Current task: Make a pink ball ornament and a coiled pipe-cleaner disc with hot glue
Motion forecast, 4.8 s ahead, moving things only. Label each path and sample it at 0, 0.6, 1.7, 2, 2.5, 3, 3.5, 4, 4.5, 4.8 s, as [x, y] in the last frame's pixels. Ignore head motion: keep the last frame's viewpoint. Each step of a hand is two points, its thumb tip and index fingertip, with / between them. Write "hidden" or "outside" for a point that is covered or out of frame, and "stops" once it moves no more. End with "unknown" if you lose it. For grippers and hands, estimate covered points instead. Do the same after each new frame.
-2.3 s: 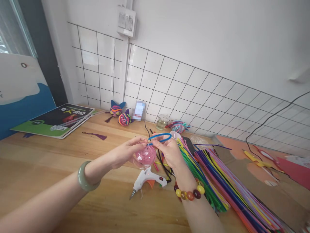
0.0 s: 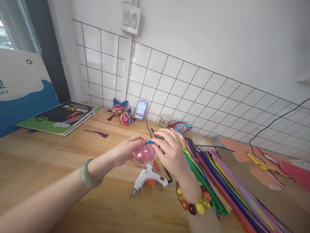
clear and pink plastic ball: [144, 153] [147, 146] [149, 144] [148, 146] [146, 149] [145, 150] [145, 151] [145, 151] [148, 150] [149, 149]
blue pipe-cleaner loop: [155, 140] [162, 137] [163, 135] [162, 136] stops
left hand: [146, 141]/[148, 143] [148, 139]/[150, 140] [147, 144]/[151, 138] [142, 146]/[148, 142] [141, 145]/[145, 145] [140, 145]/[141, 148] [140, 145]/[143, 146] [140, 146]/[141, 147] [140, 146]/[147, 143] [140, 145]/[147, 143]
right hand: [156, 144]/[150, 141] [153, 142]/[154, 130] [154, 137]/[151, 136] [151, 139]/[148, 137] [149, 141]/[145, 138] [147, 141]/[143, 139] [148, 141]/[144, 139] [148, 141]/[144, 140] [151, 139]/[147, 139] [151, 139]/[148, 139]

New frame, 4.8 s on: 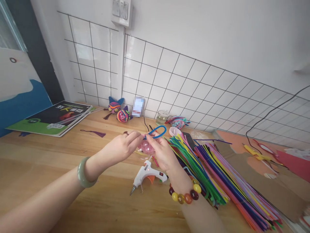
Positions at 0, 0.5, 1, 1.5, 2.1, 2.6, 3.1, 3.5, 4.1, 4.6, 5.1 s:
clear and pink plastic ball: [146, 146] [148, 146] [147, 147] [147, 146] [153, 133] [152, 138] [149, 143] [150, 139] [152, 134] [150, 145] [148, 144]
blue pipe-cleaner loop: [156, 133] [156, 133] [156, 133] [156, 133] [158, 143] [164, 132] [159, 134] [161, 134] [160, 136] [160, 133] [160, 133]
left hand: [137, 143]/[144, 140] [138, 144]/[145, 140] [137, 144]/[145, 141] [138, 143]/[145, 139] [143, 137]/[146, 142] [142, 137]/[145, 134] [138, 142]/[148, 140] [142, 140]/[145, 139] [144, 136]/[146, 143] [145, 138]/[145, 138] [147, 142]/[146, 136]
right hand: [148, 136]/[145, 136] [148, 136]/[146, 135] [147, 136]/[145, 136] [147, 136]/[145, 136] [148, 142]/[147, 136] [155, 132]/[153, 129] [150, 135]/[149, 134] [149, 135]/[147, 131] [147, 139]/[148, 130] [151, 136]/[147, 135] [151, 136]/[149, 135]

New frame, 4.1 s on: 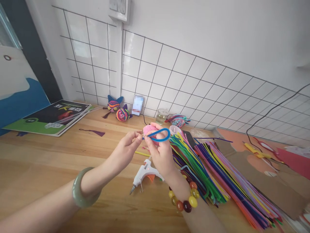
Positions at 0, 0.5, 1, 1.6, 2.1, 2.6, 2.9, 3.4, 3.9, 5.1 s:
clear and pink plastic ball: [152, 133] [150, 144] [148, 143] [147, 143] [145, 142] [143, 144] [145, 144] [145, 144] [144, 144] [145, 151]
blue pipe-cleaner loop: [159, 135] [160, 132] [159, 132] [160, 130] [159, 127] [156, 126] [156, 126] [156, 125] [153, 130] [146, 130]
left hand: [143, 136]/[145, 142] [145, 137]/[144, 137] [147, 141]/[145, 135] [148, 144]/[150, 133] [146, 142]/[147, 134] [148, 143]/[144, 136] [147, 143]/[148, 134] [147, 143]/[148, 134] [147, 142]/[147, 135] [146, 142]/[148, 139]
right hand: [147, 138]/[147, 129] [150, 135]/[147, 133] [151, 135]/[148, 134] [152, 136]/[149, 133] [151, 137]/[146, 133] [149, 138]/[142, 132] [150, 137]/[143, 131] [150, 136]/[142, 131] [149, 138]/[140, 135] [148, 140]/[139, 137]

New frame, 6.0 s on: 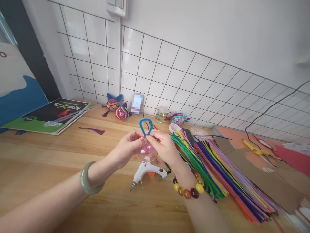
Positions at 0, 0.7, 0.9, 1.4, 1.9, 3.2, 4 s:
clear and pink plastic ball: [146, 150] [147, 148] [147, 148] [146, 147] [145, 148] [143, 144] [142, 143]
blue pipe-cleaner loop: [146, 127] [149, 126] [149, 125] [149, 126] [152, 128] [137, 127] [150, 130]
right hand: [148, 136]/[143, 140] [150, 135]/[143, 134] [150, 135]/[143, 135] [150, 135]/[143, 135] [149, 137]/[142, 136] [156, 133]/[151, 129] [148, 136]/[145, 135]

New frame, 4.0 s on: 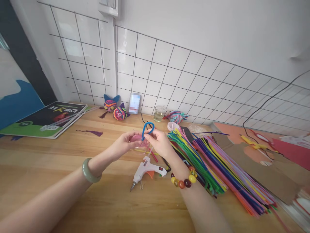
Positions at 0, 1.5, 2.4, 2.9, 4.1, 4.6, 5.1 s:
clear and pink plastic ball: [140, 142] [132, 144] stops
blue pipe-cleaner loop: [148, 129] [134, 129] [130, 130] stops
white hot glue gun: [145, 168] [143, 169] [150, 152] [152, 150] [144, 151] stops
left hand: [143, 142]/[146, 136] [135, 135]/[132, 139] [135, 134]/[134, 137] [136, 135]/[134, 135] [135, 134]/[131, 132] stops
right hand: [146, 135]/[143, 134] [151, 166]/[153, 167] [155, 161]/[152, 153] [155, 158]/[154, 150] [151, 158]/[149, 147] stops

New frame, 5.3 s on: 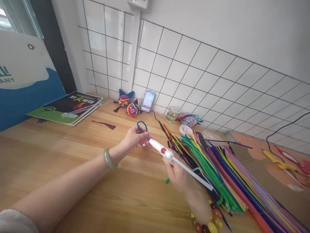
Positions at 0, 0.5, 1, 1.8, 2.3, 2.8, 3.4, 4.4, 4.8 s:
blue pipe-cleaner loop: [142, 127] [142, 127] [143, 127] [143, 128] [143, 128] [142, 128] [144, 127] [148, 132] [148, 132]
white hot glue gun: [162, 151] [163, 151] [162, 152] [162, 152] [162, 152] [169, 155] [159, 166] [155, 167] [155, 167]
left hand: [151, 133]/[145, 130] [151, 133]/[146, 131] [151, 133]/[146, 131] [151, 133]/[146, 130] [151, 133]/[146, 131] [150, 133]/[146, 131] [152, 134]/[147, 132] [150, 136]/[150, 139] [150, 136]/[150, 138]
right hand: [166, 159]/[163, 149] [166, 159]/[164, 150] [166, 159]/[163, 149] [166, 160]/[163, 149] [166, 160]/[163, 149] [170, 162]/[168, 163] [165, 153]/[165, 154] [152, 148]/[149, 140] [151, 148]/[148, 141]

